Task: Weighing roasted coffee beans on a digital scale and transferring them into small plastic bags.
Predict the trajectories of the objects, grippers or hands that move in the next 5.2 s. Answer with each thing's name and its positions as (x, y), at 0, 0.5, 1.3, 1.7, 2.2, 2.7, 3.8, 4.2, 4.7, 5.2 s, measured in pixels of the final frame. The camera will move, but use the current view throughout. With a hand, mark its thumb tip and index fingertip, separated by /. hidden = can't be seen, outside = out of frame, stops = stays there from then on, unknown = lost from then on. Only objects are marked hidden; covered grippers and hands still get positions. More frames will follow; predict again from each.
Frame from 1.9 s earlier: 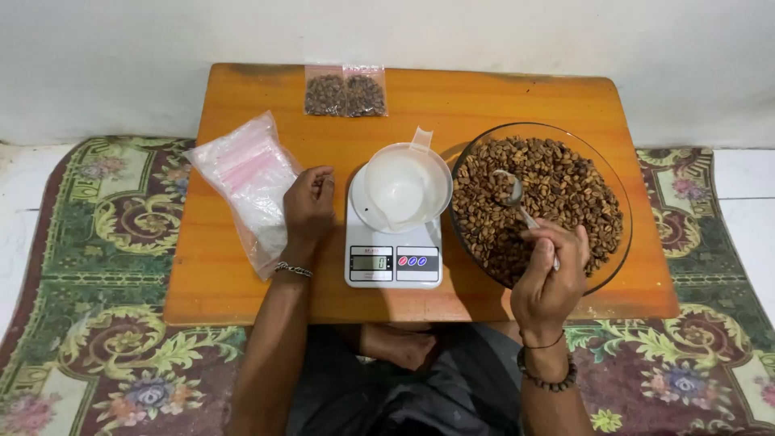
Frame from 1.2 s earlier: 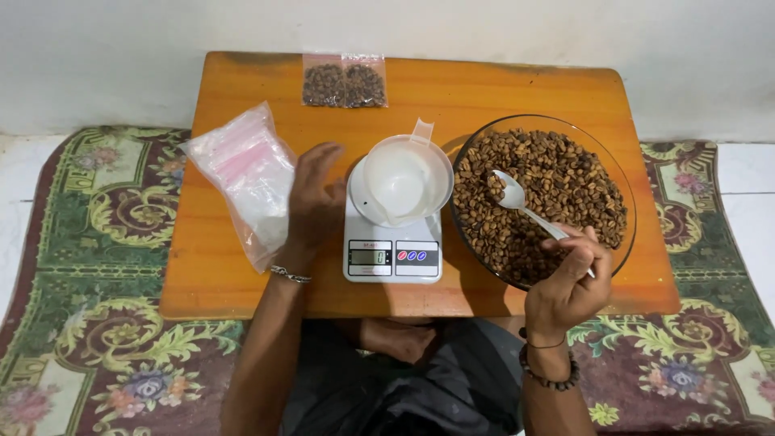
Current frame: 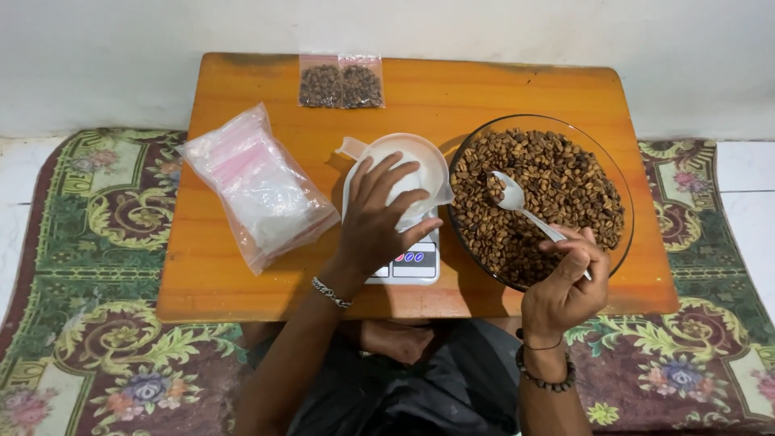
metal spoon: (536, 220) (532, 210) (546, 205) (525, 218) (531, 213) (535, 223) (528, 234) (483, 222) (591, 223) (545, 229)
left hand: (441, 217)/(425, 195) (322, 178)/(317, 158) (343, 179)/(345, 170) (340, 175)/(343, 169) stops
right hand: (593, 250)/(558, 244) (594, 245)/(559, 239) (576, 230)/(556, 225) (563, 231)/(540, 231) (582, 245)/(556, 237) (575, 249)/(575, 241) (551, 233)/(535, 230) (488, 228)/(484, 227) (597, 219)/(602, 217) (548, 224)/(547, 223)

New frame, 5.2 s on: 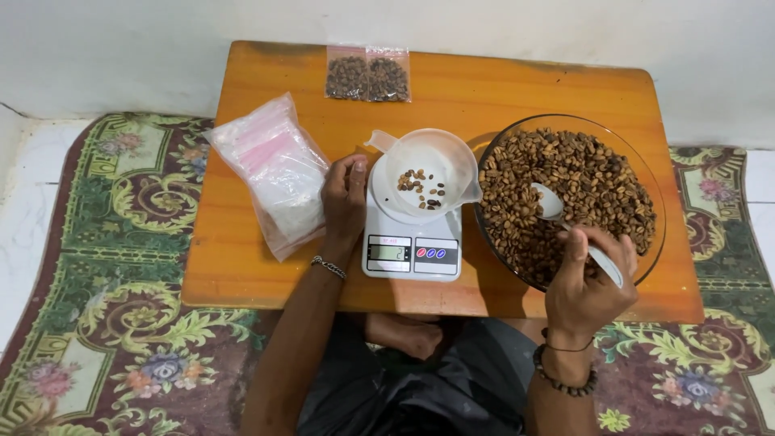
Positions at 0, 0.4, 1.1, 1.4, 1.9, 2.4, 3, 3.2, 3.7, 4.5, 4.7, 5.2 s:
metal spoon: (574, 231) (573, 230) (548, 221) (563, 223) (558, 226) (546, 220) (544, 222) (545, 223) (554, 224) (539, 220) (547, 219) (520, 217)
right hand: (577, 226)/(576, 225) (577, 227)/(577, 227) (555, 226)/(549, 224) (573, 216)/(562, 218) (578, 221)/(561, 222) (557, 228)/(551, 224) (554, 213)/(543, 215) (553, 217)/(543, 218) (569, 223)/(557, 221) (547, 214)/(538, 213) (562, 215)/(549, 215) (528, 218)/(520, 214)

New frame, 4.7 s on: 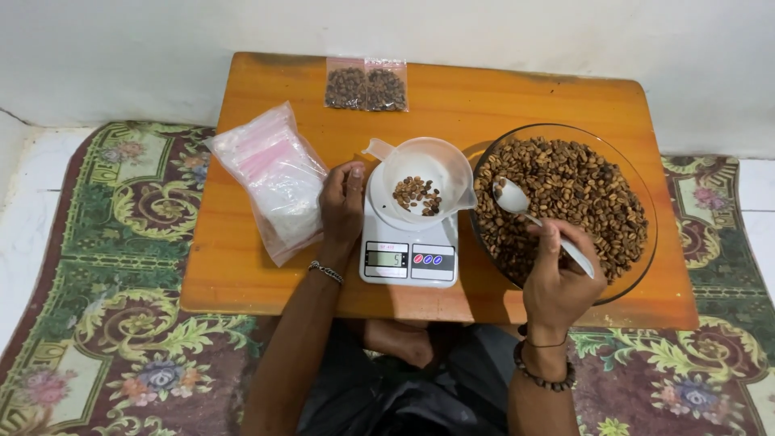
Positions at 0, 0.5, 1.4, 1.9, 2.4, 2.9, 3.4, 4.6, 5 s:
metal spoon: (541, 225) (514, 223) (534, 230) (547, 225) (543, 214) (534, 224) (543, 227) (578, 229) (551, 231)
right hand: (555, 221)/(543, 222) (522, 224)/(514, 221) (550, 222)/(532, 223) (569, 226)/(550, 222) (551, 217)/(541, 211) (550, 220)/(533, 219) (564, 225)/(545, 220) (579, 224)/(571, 227) (556, 225)/(545, 226)

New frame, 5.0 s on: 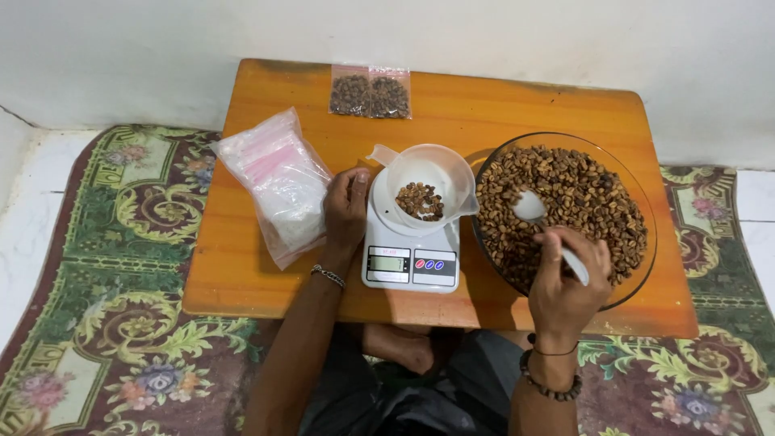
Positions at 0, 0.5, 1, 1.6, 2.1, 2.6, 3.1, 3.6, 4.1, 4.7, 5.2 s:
metal spoon: (552, 235) (550, 240) (535, 226) (557, 234) (555, 237) (521, 227) (542, 237) (547, 237) (549, 221) (548, 236) (546, 236)
right hand: (557, 229)/(546, 230) (572, 238)/(552, 235) (535, 226)/(524, 228) (575, 230)/(553, 227) (576, 234)/(555, 236) (521, 232)/(510, 234) (554, 234)/(538, 236) (570, 238)/(548, 236) (551, 225)/(543, 223) (552, 235)/(545, 234) (565, 239)/(547, 232)

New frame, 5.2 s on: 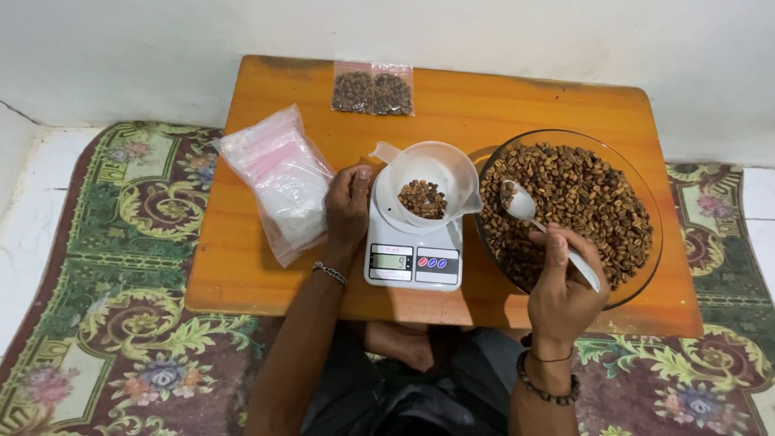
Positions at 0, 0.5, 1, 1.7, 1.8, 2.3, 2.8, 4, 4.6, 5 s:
metal spoon: (549, 233) (554, 229) (533, 239) (546, 232) (543, 231) (565, 225) (558, 247) (522, 235) (547, 237) (554, 241)
right hand: (567, 235)/(549, 228) (568, 227)/(553, 226) (563, 228)/(533, 229) (569, 232)/(545, 224) (567, 234)/(544, 227) (579, 229)/(562, 224) (553, 248)/(546, 246) (523, 246)/(521, 238) (558, 235)/(543, 228) (576, 241)/(552, 231)

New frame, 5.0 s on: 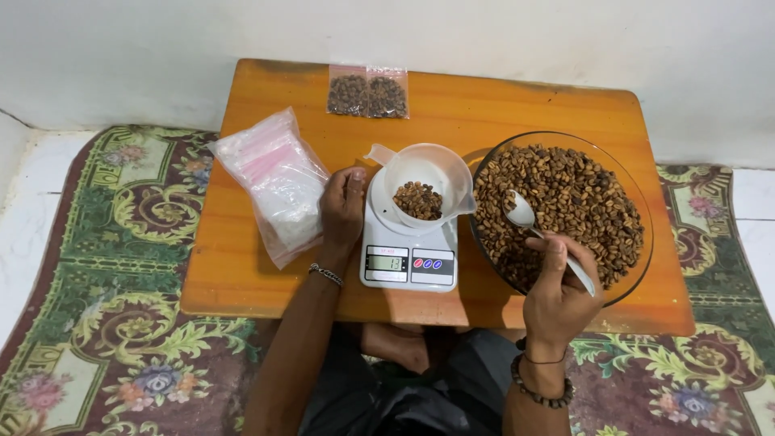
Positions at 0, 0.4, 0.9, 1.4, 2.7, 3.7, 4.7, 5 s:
metal spoon: (549, 242) (523, 232) (555, 230) (539, 239) (535, 234) (527, 222) (545, 228) (528, 224)
right hand: (570, 242)/(546, 233) (532, 240)/(517, 232) (564, 231)/(552, 222) (555, 236)/(536, 231) (548, 232)/(528, 228) (534, 227)/(519, 219) (563, 232)/(544, 226) (533, 228)/(520, 223)

